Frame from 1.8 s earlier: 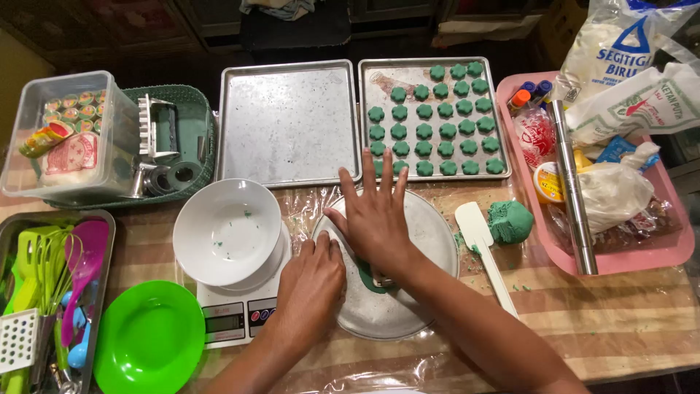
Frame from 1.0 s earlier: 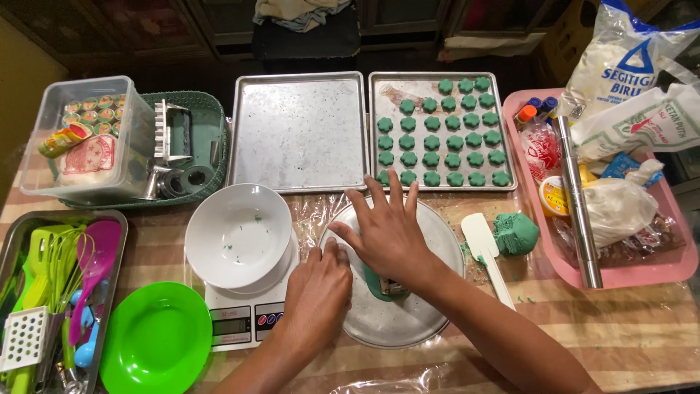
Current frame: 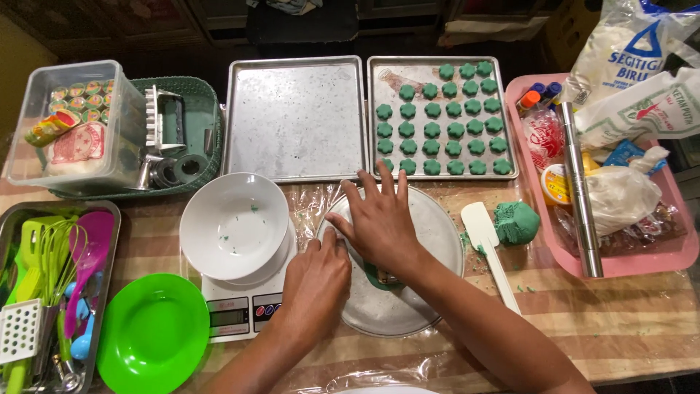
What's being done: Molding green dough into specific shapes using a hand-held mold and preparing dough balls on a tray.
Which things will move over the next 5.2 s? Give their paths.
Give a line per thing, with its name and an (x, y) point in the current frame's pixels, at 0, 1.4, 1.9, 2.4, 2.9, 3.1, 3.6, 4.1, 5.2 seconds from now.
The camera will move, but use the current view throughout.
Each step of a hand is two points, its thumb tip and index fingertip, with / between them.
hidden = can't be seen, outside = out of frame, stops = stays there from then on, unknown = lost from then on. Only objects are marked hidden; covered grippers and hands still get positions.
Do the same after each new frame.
metal cookie mold with black handle: (387, 274) (387, 272) (386, 272) (387, 270) (390, 270) (389, 271) (388, 271) (391, 258) (384, 237)
piece of green dough: (373, 277) (373, 277) (370, 273) (369, 270) (371, 269) (367, 264) (361, 264) (383, 305) (424, 228)
left hand: (331, 275)/(336, 248) (336, 279)/(336, 250) (363, 237)/(362, 220) (368, 221)/(371, 215) (358, 233)/(356, 220) (353, 247)/(348, 236) (342, 275)/(347, 248) (392, 320)/(412, 299) (398, 245)/(372, 191)
right hand: (326, 215)/(345, 179) (331, 212)/(349, 184) (341, 203)/(352, 163) (338, 204)/(352, 163) (337, 205)/(350, 168) (335, 206)/(349, 169) (341, 205)/(347, 177) (366, 188)/(347, 184) (427, 228)/(419, 190)

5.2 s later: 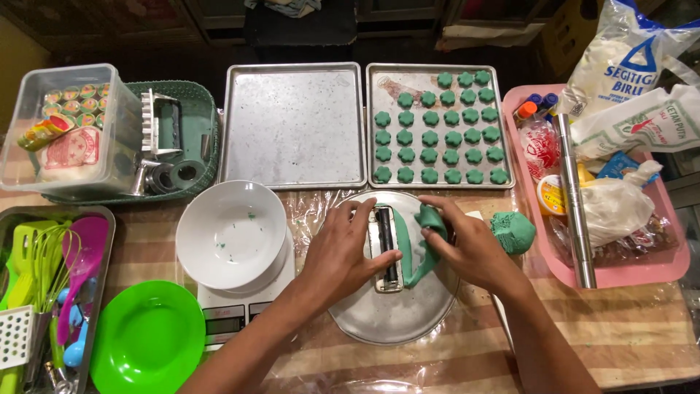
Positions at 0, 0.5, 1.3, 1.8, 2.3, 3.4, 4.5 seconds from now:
piece of green dough: (423, 239) (413, 243) (414, 243) (412, 241) (415, 242) (402, 186) (357, 199)
left hand: (398, 256)/(372, 201) (399, 255)/(370, 203) (401, 258)/(374, 205) (401, 258)/(372, 205) (400, 256)/(372, 203) (401, 196)/(402, 184) (393, 193)/(387, 177)
right hand: (427, 239)/(419, 200) (415, 307)/(400, 214) (406, 280)/(407, 250) (407, 270)/(412, 256) (416, 266)/(402, 235) (399, 166)/(387, 153) (434, 151)/(366, 169)

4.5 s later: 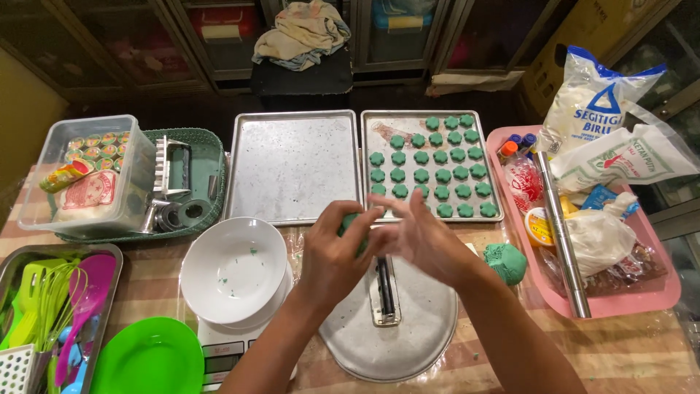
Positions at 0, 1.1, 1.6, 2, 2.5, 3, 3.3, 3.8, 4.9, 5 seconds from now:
metal cookie mold with black handle: (384, 286) (384, 286) (384, 286) (384, 286) (384, 286) (384, 286) (384, 286) (362, 286) (375, 279) (375, 280)
piece of green dough: (353, 231) (355, 223) (364, 223) (355, 245) (339, 256) (242, 264) (229, 281) (244, 284) stops
left hand: (386, 225)/(380, 211) (356, 197)/(365, 199) (377, 224)/(364, 193) (363, 239)/(334, 175) (214, 252)/(187, 191) (208, 240)/(185, 196) (206, 243)/(183, 194) (346, 279)/(348, 265) (356, 265)/(346, 258) (356, 265)/(346, 257)
right hand: (419, 187)/(360, 204) (393, 227)/(390, 223) (373, 231)/(381, 218) (335, 281)/(343, 205) (323, 270)/(326, 262) (250, 269)/(245, 245) (241, 278)/(234, 261) (363, 244)/(365, 230) (371, 264)/(372, 238) (371, 263)/(372, 238)

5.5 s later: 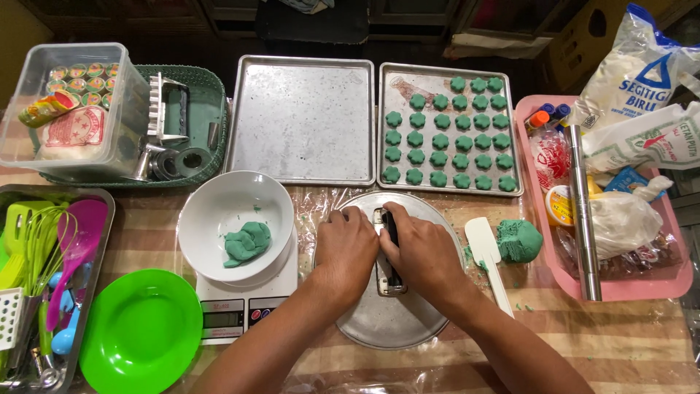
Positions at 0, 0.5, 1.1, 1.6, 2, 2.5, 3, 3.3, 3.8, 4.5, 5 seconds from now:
metal cookie mold with black handle: (389, 251) (391, 251) (392, 252) (403, 255) (407, 244) (413, 245) (415, 246) (416, 246) (416, 245) (417, 239) (418, 236)
left hand: (365, 232)/(355, 223) (362, 234)/(353, 223) (362, 233)/(353, 225) (364, 230)/(355, 224) (363, 231)/(355, 224) (372, 263)/(381, 266) (374, 265)/(389, 259) (372, 264)/(388, 262) (375, 273)/(389, 268) (385, 270)/(395, 275) (387, 276)/(396, 283)
right hand: (382, 232)/(386, 208) (383, 231)/(386, 209) (388, 233)/(393, 212) (403, 235)/(405, 216) (408, 225)/(408, 202) (405, 217)/(403, 200) (404, 217)/(400, 203) (405, 216)/(400, 202) (403, 217)/(401, 201) (406, 212)/(406, 196) (410, 210)/(411, 192)

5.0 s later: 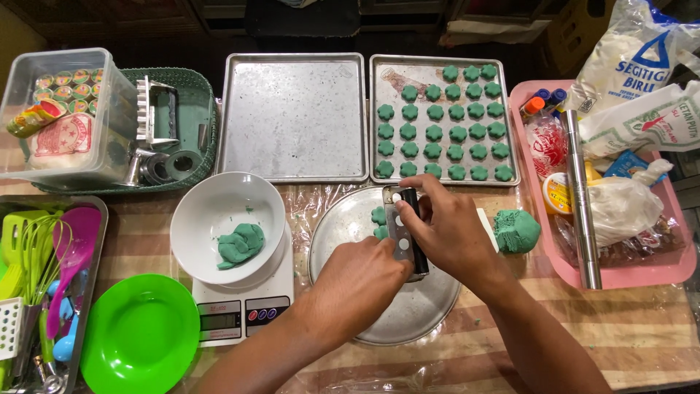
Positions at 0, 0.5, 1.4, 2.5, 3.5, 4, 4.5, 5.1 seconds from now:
metal cookie mold with black handle: (404, 233) (405, 235) (430, 227) (462, 223) (402, 175) (189, 107) (158, 125) (179, 117)
left hand: (380, 273)/(390, 279) (379, 276)/(391, 282) (355, 241)/(349, 231) (360, 240)/(351, 228) (380, 225)/(369, 184) (204, 150)/(182, 136) (153, 142)/(146, 145) (277, 162)/(265, 157)
right hand: (401, 205)/(402, 187) (399, 206)/(399, 188) (425, 211)/(419, 189) (458, 212)/(463, 201) (417, 186)/(427, 174) (386, 231)/(383, 208) (380, 230)/(379, 213) (392, 222)/(385, 210)

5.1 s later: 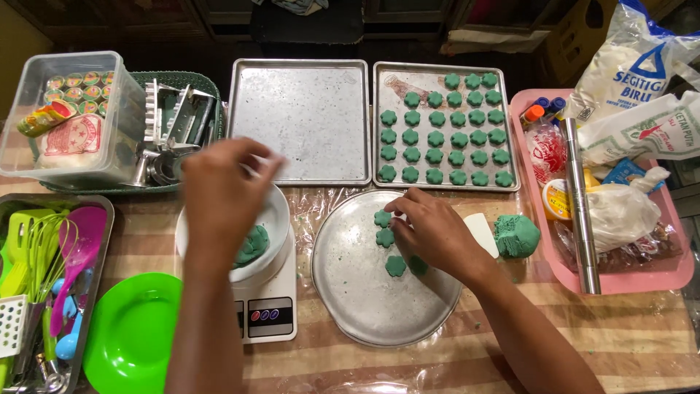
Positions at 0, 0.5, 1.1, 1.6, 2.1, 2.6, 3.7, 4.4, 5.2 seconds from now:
green flower-shaped cookie: (383, 219) (383, 218) (383, 219) (382, 219) (384, 219) (398, 210) (386, 101) stops
left hand: (284, 163)/(272, 158) (347, 272)/(349, 218) (344, 231)/(351, 212) (346, 235)/(351, 212) (345, 233)/(351, 212) (345, 236)/(351, 212) (342, 237)/(349, 212) (342, 240)/(350, 211) (339, 250)/(348, 209)
right hand: (395, 224)/(388, 212) (397, 230)/(380, 209) (398, 228)/(382, 212) (398, 227)/(385, 214) (387, 225)/(385, 215) (401, 217)/(398, 208) (391, 101)/(389, 91) (390, 249)/(396, 238) (395, 250)/(391, 233)

